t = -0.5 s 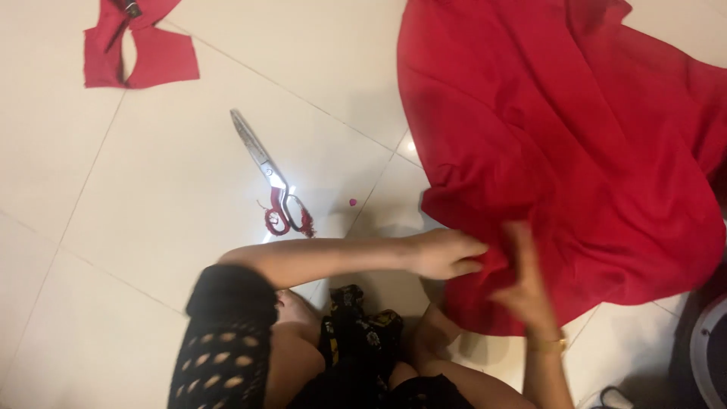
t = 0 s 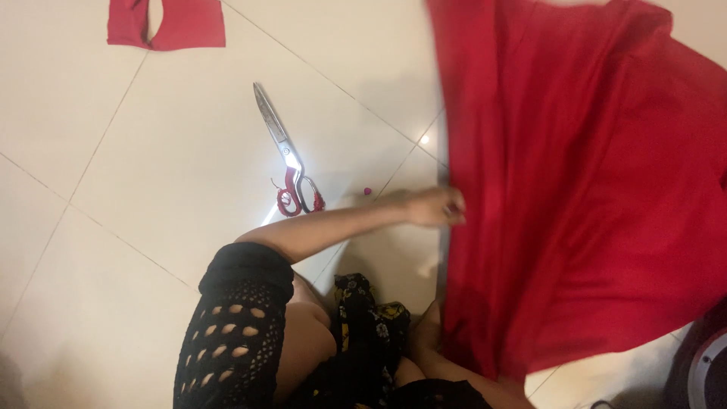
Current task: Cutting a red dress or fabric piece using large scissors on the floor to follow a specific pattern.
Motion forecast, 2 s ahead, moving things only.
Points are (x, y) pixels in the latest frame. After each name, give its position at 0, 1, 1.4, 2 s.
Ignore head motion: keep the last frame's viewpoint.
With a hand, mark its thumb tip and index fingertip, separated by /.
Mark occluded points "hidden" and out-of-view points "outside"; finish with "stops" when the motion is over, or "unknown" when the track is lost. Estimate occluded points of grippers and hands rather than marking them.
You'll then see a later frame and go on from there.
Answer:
large red fabric: (562, 187) (530, 236) (543, 247) (543, 259)
left hand: (463, 221)/(461, 209) (383, 173)/(377, 166) (368, 228)/(371, 210) (371, 234)/(375, 202)
right hand: (478, 299)/(491, 255) (452, 161)/(467, 149) (506, 249)/(515, 246) (448, 231)/(462, 202)

